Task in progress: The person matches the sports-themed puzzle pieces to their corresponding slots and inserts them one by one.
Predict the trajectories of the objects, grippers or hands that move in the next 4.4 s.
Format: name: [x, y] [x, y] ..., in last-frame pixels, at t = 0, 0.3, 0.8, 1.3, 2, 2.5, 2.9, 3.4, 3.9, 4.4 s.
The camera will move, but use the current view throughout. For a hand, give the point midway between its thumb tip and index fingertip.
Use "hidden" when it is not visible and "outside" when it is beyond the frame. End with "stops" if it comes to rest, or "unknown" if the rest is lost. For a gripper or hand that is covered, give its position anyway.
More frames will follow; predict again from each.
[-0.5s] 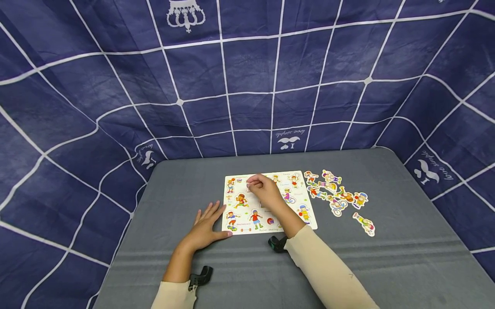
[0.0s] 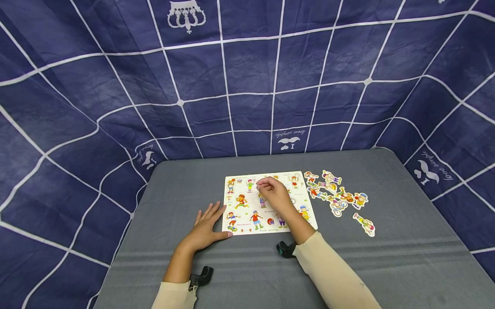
right hand: [255, 187] [262, 189] [278, 192] [295, 191] [316, 193] [331, 193] [338, 196] [336, 204] stops

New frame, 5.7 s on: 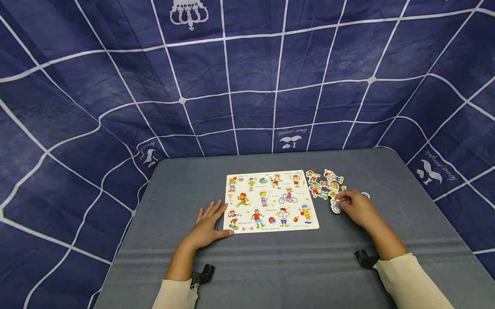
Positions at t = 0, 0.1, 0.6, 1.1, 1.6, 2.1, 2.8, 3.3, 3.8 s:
cyclist puzzle piece: [336, 203] [336, 203] [332, 200] [324, 199] [315, 197] [307, 196] [294, 195] [288, 195] [286, 196]
right hand: [338, 203] [338, 203] [333, 201] [325, 200] [316, 198] [308, 197] [295, 196] [288, 196] [285, 197]

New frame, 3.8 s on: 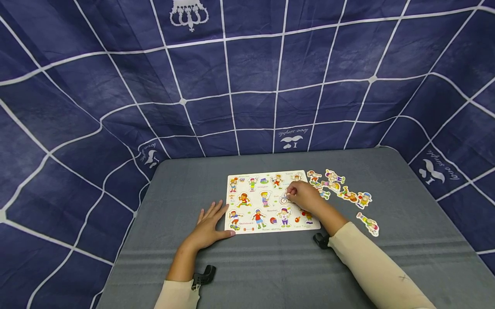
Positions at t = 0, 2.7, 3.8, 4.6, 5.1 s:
right hand: [286, 198] [294, 192] [314, 186] [322, 189] [321, 192]

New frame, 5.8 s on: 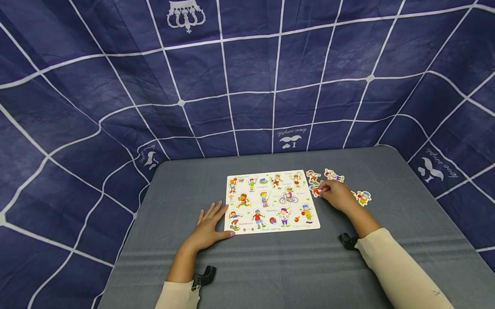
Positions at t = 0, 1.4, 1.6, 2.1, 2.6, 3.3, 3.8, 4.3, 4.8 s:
red-shirted skater puzzle piece: [318, 191] [316, 190] [315, 190] [309, 193] [302, 196] [290, 200] [282, 203] [274, 206] [265, 212]
right hand: [320, 193] [318, 193] [317, 194] [311, 196] [302, 199] [290, 203] [281, 206] [272, 210] [263, 217]

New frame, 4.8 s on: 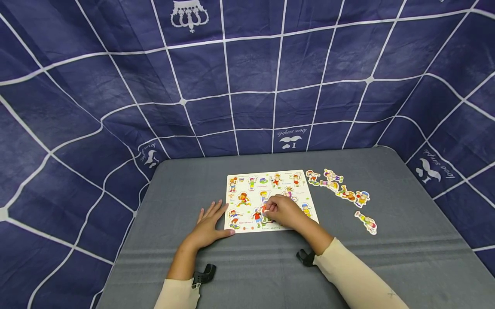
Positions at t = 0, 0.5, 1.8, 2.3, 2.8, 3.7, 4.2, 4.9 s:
right hand: [263, 216] [256, 220] [256, 220] [262, 212] [270, 208] [293, 205] [310, 203] [330, 202]

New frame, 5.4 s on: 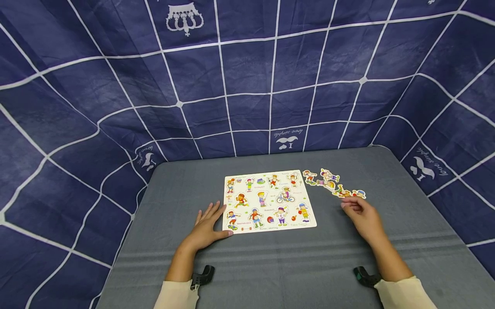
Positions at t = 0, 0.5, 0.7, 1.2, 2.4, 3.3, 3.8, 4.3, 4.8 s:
green-shirted child puzzle piece: [362, 221] [362, 221] [362, 221] [362, 221] [358, 217] [346, 209] [338, 204] [329, 202] [316, 195]
right hand: [343, 204] [358, 206] [362, 207] [364, 219] [363, 218] [347, 210] [338, 206] [329, 202] [316, 196]

